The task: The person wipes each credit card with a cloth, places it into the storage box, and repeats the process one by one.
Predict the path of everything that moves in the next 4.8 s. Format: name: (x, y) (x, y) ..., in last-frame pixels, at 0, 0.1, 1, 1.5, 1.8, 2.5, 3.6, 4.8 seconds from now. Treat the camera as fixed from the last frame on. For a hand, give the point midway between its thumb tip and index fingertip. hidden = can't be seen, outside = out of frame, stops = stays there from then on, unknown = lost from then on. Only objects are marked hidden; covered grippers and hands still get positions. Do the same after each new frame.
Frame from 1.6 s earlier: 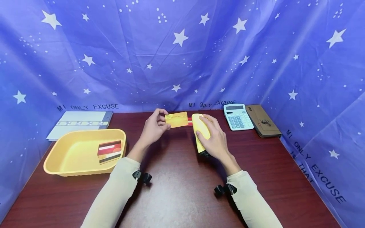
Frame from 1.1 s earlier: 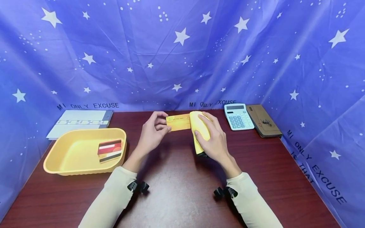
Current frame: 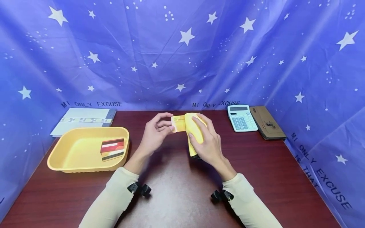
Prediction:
yellow credit card: (182, 123) (182, 123) (176, 128) (182, 124) (181, 122) (179, 119) (174, 115) (178, 121)
yellow cloth wiping pad with a black base: (194, 134) (193, 134) (187, 138) (197, 133) (202, 131) stops
left hand: (176, 122) (176, 122) (179, 124) (176, 122) (172, 120) (170, 119) (165, 117) (170, 118)
right hand: (194, 126) (192, 126) (186, 130) (196, 124) (201, 122) stops

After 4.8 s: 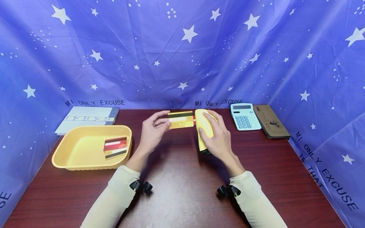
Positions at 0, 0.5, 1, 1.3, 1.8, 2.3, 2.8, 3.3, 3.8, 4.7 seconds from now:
yellow credit card: (180, 120) (182, 122) (184, 123) (183, 125) (179, 127) (184, 125) (183, 123) (181, 121) (155, 120) (112, 130)
yellow cloth wiping pad with a black base: (205, 130) (203, 131) (202, 132) (195, 136) (191, 139) (197, 135) (203, 131) (206, 130) stops
left hand: (172, 117) (176, 120) (178, 121) (180, 123) (182, 123) (179, 122) (176, 121) (172, 118) (145, 115) (101, 127)
right hand: (204, 121) (202, 122) (200, 123) (193, 128) (188, 131) (194, 126) (201, 122) (205, 120) stops

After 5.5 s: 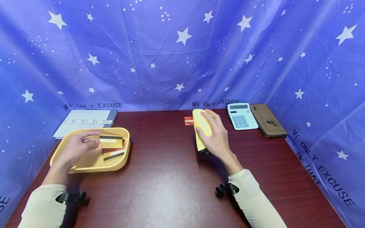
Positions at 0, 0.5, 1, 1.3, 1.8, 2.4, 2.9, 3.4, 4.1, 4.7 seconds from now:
yellow cloth wiping pad with a black base: (202, 130) (203, 130) (203, 130) (203, 130) (206, 129) (214, 125) (216, 124) stops
left hand: (102, 138) (102, 138) (104, 139) (104, 139) (117, 131) (165, 122) (186, 121) (189, 119) stops

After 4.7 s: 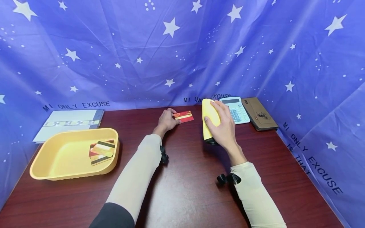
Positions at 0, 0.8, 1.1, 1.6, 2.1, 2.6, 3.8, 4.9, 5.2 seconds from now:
red credit card with a gold band: (184, 117) (182, 120) (174, 123) (168, 121) (166, 122) (170, 124) (172, 126) (166, 120) (162, 116)
yellow cloth wiping pad with a black base: (211, 120) (208, 122) (203, 124) (197, 127) (191, 130) (187, 133) (188, 132) (194, 128) (194, 128)
left hand: (181, 117) (177, 118) (170, 121) (164, 119) (163, 120) (168, 121) (170, 124) (162, 120) (157, 118)
right hand: (211, 110) (207, 112) (203, 114) (196, 117) (189, 121) (185, 124) (185, 123) (193, 119) (193, 119)

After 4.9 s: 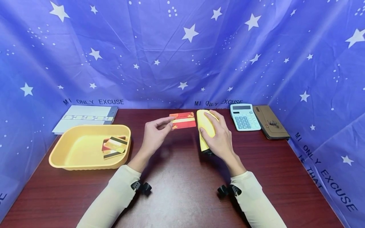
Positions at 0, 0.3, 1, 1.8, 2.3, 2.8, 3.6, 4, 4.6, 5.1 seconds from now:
red credit card with a gold band: (182, 120) (179, 116) (177, 114) (175, 116) (181, 123) (184, 125) (180, 128) (186, 128) (183, 131) (149, 128)
yellow cloth wiping pad with a black base: (206, 130) (206, 131) (205, 131) (205, 132) (204, 131) (200, 134) (191, 141) (198, 136) (205, 132) (206, 132)
left hand: (175, 121) (170, 118) (169, 116) (168, 115) (174, 120) (178, 123) (183, 126) (182, 126) (176, 129) (140, 125)
right hand: (205, 121) (205, 122) (204, 122) (204, 123) (203, 123) (199, 125) (188, 132) (196, 127) (204, 123) (205, 122)

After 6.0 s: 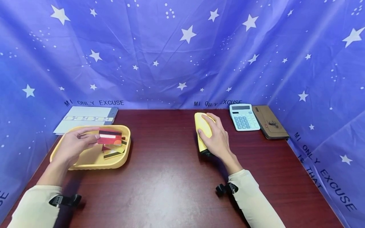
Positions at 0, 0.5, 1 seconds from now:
red credit card with a gold band: (110, 137) (114, 140) (115, 145)
yellow cloth wiping pad with a black base: (204, 132) (206, 132) (213, 137)
right hand: (203, 123) (204, 123) (213, 127)

